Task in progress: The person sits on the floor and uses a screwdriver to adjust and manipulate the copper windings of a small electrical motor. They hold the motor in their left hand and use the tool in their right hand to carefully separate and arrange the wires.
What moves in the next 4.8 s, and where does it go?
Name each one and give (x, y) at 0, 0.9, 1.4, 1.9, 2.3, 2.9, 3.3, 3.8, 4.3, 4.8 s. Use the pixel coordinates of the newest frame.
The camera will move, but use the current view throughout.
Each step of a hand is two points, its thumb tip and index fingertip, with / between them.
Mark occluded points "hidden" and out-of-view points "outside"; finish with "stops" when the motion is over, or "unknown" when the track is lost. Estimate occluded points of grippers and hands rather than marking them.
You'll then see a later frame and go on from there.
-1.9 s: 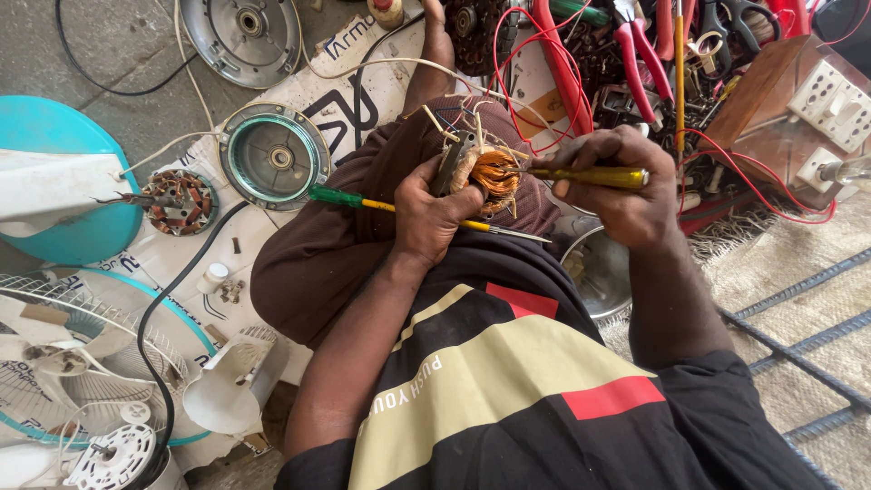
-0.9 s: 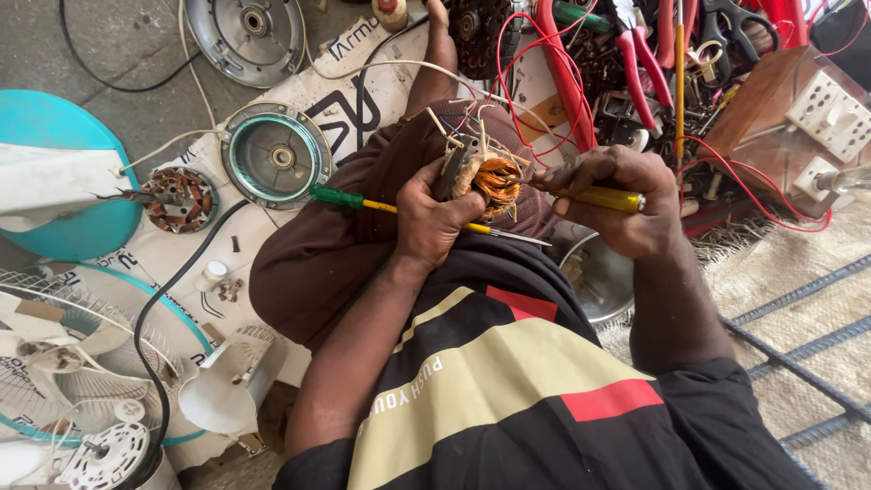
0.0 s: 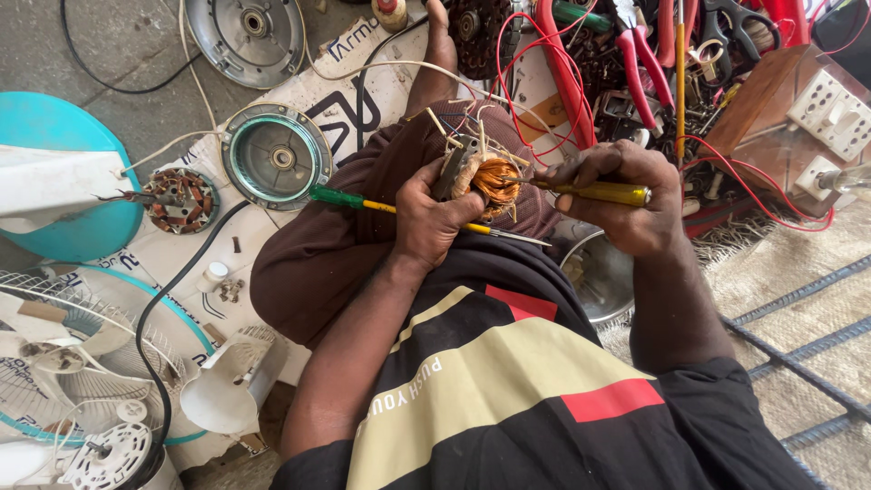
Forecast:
screwdriver with translucent yellow handle: (591, 191) (586, 200) (608, 180) (590, 197) (583, 202) (588, 184) (588, 187) (583, 187) (581, 186) (576, 192)
right hand: (561, 202)/(580, 187) (555, 212)/(573, 203) (573, 191)/(602, 174) (560, 211)/(579, 196) (553, 217)/(575, 203) (558, 197)/(580, 180) (557, 198)/(577, 184) (554, 201)/(576, 182) (553, 199)/(573, 180) (549, 206)/(567, 187)

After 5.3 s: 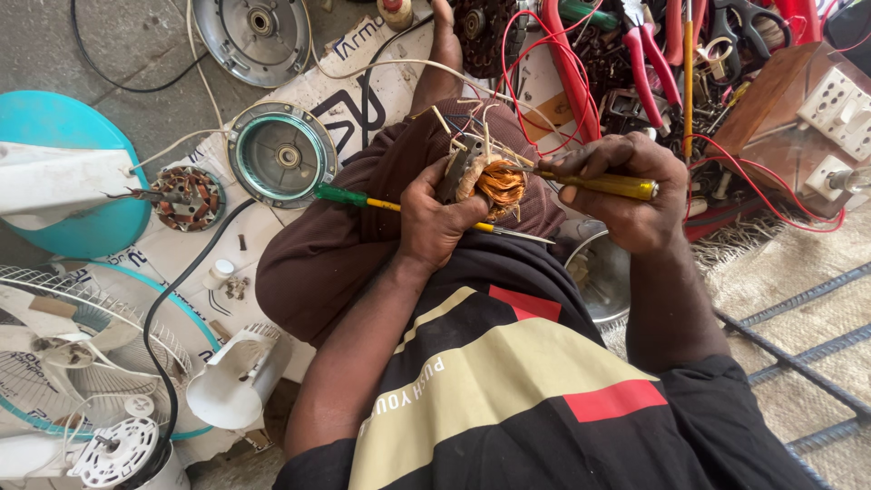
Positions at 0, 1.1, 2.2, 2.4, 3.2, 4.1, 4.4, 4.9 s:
screwdriver with translucent yellow handle: (597, 184) (600, 162) (599, 172) (593, 175) (591, 181) (586, 188) (590, 179) (595, 174)
right hand: (566, 194)/(592, 179) (567, 172)/(593, 151) (567, 183)/(594, 166) (563, 186)/(590, 170) (561, 195)/(586, 178) (558, 200)/(580, 185) (561, 192)/(586, 178) (567, 185)/(593, 166)

